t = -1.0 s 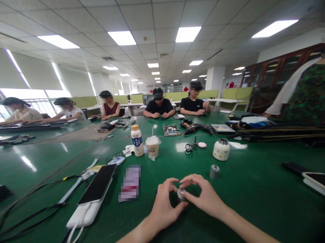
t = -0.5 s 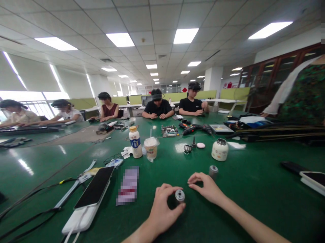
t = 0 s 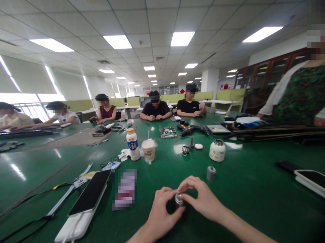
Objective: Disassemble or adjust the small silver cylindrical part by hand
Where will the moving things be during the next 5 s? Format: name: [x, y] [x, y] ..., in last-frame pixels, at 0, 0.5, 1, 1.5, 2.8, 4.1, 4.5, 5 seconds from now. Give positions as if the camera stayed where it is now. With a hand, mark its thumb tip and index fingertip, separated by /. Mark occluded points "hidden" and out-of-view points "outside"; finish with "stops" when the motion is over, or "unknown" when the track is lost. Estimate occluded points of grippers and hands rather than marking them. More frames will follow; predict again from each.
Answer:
right hand: [181, 196]/[178, 195] [180, 195]/[180, 187] [190, 181]/[191, 177] [180, 195]/[180, 194] [184, 181]/[183, 183] [188, 175]/[189, 176] [185, 181]/[185, 181] [186, 177]/[189, 181]

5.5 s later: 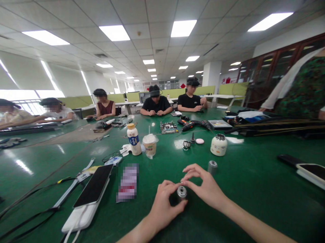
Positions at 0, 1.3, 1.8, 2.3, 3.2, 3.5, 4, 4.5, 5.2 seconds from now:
right hand: [184, 179]/[184, 177] [183, 188]/[181, 178] [191, 176]/[190, 169] [183, 185]/[182, 178] [181, 183]/[181, 181] [193, 165]/[203, 191] [192, 166]/[185, 176] [187, 173]/[190, 175] [189, 178]/[191, 177]

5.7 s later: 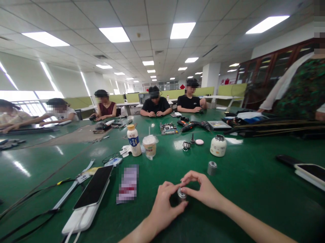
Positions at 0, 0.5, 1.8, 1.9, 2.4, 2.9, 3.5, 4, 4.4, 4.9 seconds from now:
left hand: [184, 203]/[185, 185] [185, 204]/[185, 185] [170, 184]/[170, 180] [171, 182]/[171, 183] [182, 192]/[183, 185] [179, 194]/[186, 185] [180, 196]/[183, 176] [168, 178]/[166, 170] [170, 181]/[167, 170] [181, 190]/[177, 177]
right hand: [181, 190]/[182, 184] [200, 164]/[200, 177] [185, 192]/[180, 186] [182, 204]/[178, 187] [180, 213]/[176, 189] [180, 208]/[180, 193] [180, 207]/[181, 193] [180, 210]/[180, 194] [180, 211]/[180, 194] [179, 210]/[183, 195]

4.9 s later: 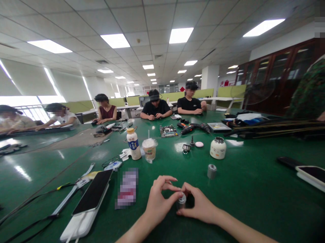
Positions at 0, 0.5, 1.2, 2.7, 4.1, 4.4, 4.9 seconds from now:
left hand: [180, 194]/[175, 181] [178, 198]/[181, 181] [179, 193]/[173, 173] [179, 197]/[176, 179] [180, 195]/[176, 191] [178, 195]/[178, 191] [178, 197]/[180, 187]

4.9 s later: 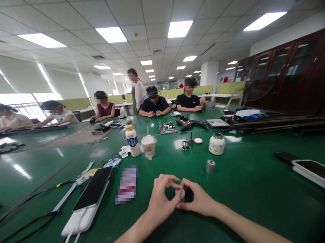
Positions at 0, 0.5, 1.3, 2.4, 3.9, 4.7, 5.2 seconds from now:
small silver cylindrical motor: [180, 195] [180, 194] [180, 195] [180, 199] [178, 208] stops
left hand: [178, 192]/[179, 183] [179, 192]/[179, 178] [167, 183]/[163, 173] [177, 194]/[175, 189] [179, 206]/[179, 198] [168, 190]/[169, 188] [168, 190]/[168, 189]
right hand: [178, 208]/[181, 195] [177, 207]/[180, 194] [178, 210]/[179, 194] [177, 202]/[177, 197] [178, 216]/[178, 208] [176, 218]/[177, 207] [175, 218]/[178, 206]

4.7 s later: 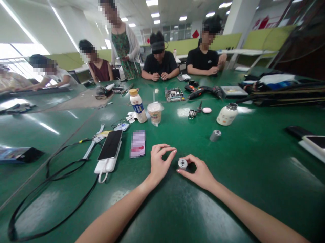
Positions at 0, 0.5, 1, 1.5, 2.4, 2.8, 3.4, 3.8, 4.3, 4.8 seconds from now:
left hand: [174, 152]/[175, 150] [174, 152]/[174, 151] [185, 161]/[185, 160] [182, 164]/[191, 159] [174, 156]/[174, 147] [183, 158]/[180, 148] [182, 164]/[188, 154] [182, 164]/[185, 152] [174, 151]/[172, 140] [175, 155]/[172, 144]

